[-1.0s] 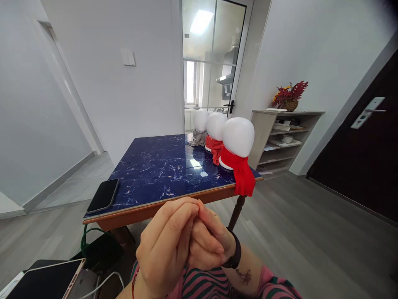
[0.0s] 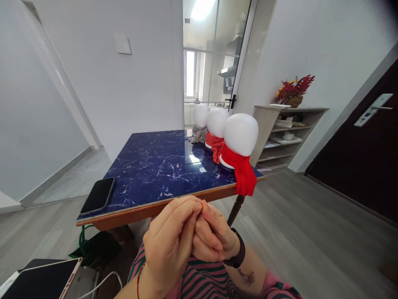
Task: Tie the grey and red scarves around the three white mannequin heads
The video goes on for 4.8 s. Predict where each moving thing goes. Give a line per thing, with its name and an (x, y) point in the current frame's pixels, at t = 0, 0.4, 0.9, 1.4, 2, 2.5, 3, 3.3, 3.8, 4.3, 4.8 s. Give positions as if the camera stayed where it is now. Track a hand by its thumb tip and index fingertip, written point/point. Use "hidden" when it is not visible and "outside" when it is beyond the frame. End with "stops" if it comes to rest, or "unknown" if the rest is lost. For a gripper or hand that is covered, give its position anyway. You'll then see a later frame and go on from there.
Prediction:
white mannequin head: (241, 136) (241, 136) (241, 136) (241, 136) (240, 137) (245, 140) (200, 133) (166, 128) (161, 129) stops
bright red scarf: (241, 169) (241, 169) (241, 169) (241, 169) (241, 169) (238, 173) (193, 175) (168, 162) (166, 160) (167, 161) (163, 148)
left hand: (192, 214)/(202, 210) (186, 190)/(193, 182) (186, 171)/(190, 168) (183, 163)/(185, 167) (226, 168)/(223, 159) (231, 170)/(228, 157) (185, 156)/(182, 145) (162, 149)/(159, 144) (155, 152)/(155, 148) (156, 156)/(157, 154) (142, 151)/(143, 149)
right hand: (203, 199)/(220, 248) (200, 177)/(209, 214) (198, 165)/(197, 188) (255, 156)/(254, 163) (248, 151)/(246, 154) (247, 156)/(246, 154) (200, 147)/(198, 145) (176, 140)/(174, 140) (177, 144)/(176, 142) (174, 153)/(170, 150) (183, 144)/(182, 144)

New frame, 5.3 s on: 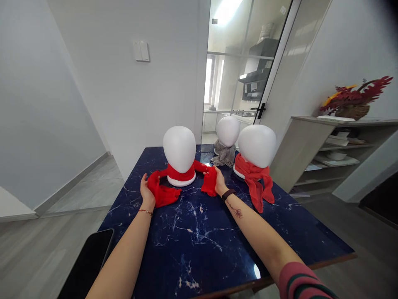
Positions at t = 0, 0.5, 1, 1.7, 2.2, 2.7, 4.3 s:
white mannequin head: (180, 150) (180, 151) (187, 162) (187, 172) stops
bright red scarf: (174, 180) (178, 177) (181, 197) (167, 201) (168, 205) (167, 223) (231, 220)
left hand: (150, 178)/(150, 171) (181, 183)/(174, 176) (187, 204)/(174, 190) (150, 190)/(151, 181) (159, 202)/(161, 191) (150, 196)/(148, 188) (152, 196)/(149, 188)
right hand: (213, 169)/(210, 166) (186, 187)/(192, 168) (195, 209)/(199, 183) (203, 191)/(200, 185) (195, 144)/(194, 143) (201, 189)/(195, 191) (277, 210)/(270, 201)

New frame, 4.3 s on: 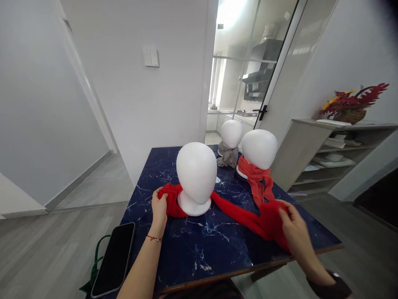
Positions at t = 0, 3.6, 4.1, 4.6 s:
white mannequin head: (197, 174) (198, 153) (151, 138) (155, 139)
bright red scarf: (239, 215) (188, 159) stops
right hand: (278, 207)/(272, 199) (196, 185)/(202, 168) (214, 203)/(212, 187) (214, 202)/(210, 191)

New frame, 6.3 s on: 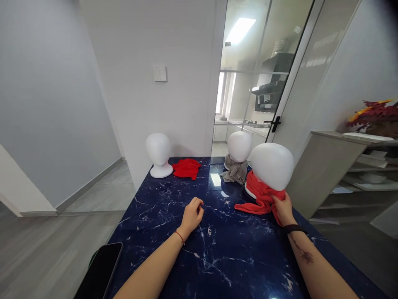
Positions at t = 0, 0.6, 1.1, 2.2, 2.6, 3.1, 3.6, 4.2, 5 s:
white mannequin head: (263, 164) (254, 161) (198, 173) (201, 181) (201, 181) (201, 181) (199, 182) (198, 180) (200, 177)
coral red scarf: (258, 197) (246, 197) (203, 212) (204, 208) (201, 220) (200, 217) (204, 217) (205, 216) (229, 225)
left hand: (200, 208)/(205, 208) (207, 209)/(209, 197) (193, 210)/(190, 198) (165, 198)/(169, 197) (190, 211)/(186, 195) (174, 208)/(179, 202) (198, 222)/(187, 195) (199, 223)/(185, 195) (200, 223)/(184, 200)

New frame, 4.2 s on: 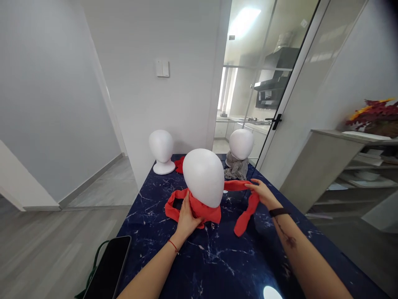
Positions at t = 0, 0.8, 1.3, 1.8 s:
coral red scarf: (208, 211) (231, 219) (249, 225) (239, 185)
left hand: (203, 217)/(189, 191) (204, 217)/(188, 196) (203, 216)/(192, 196) (192, 204)/(189, 193)

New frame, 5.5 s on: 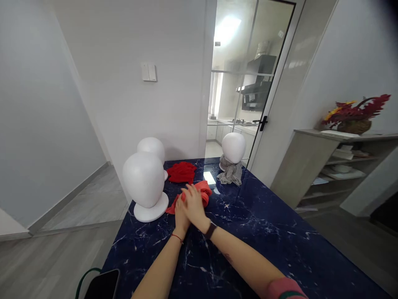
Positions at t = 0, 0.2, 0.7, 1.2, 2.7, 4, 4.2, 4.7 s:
white mannequin head: (233, 149) (233, 149) (233, 149) (233, 149) (236, 149) (240, 187) (237, 192) (237, 192)
coral red scarf: (199, 194) (191, 197) (194, 196) (188, 193) stops
grey scarf: (230, 173) (230, 173) (230, 173) (230, 173) (228, 171) (233, 227) stops
right hand: (184, 202)/(182, 192) (204, 206)/(200, 196) (205, 207)/(202, 196) (207, 208)/(204, 197) (233, 166)/(233, 166) (234, 213)/(234, 213) (235, 215)/(236, 215) (249, 206)/(249, 208)

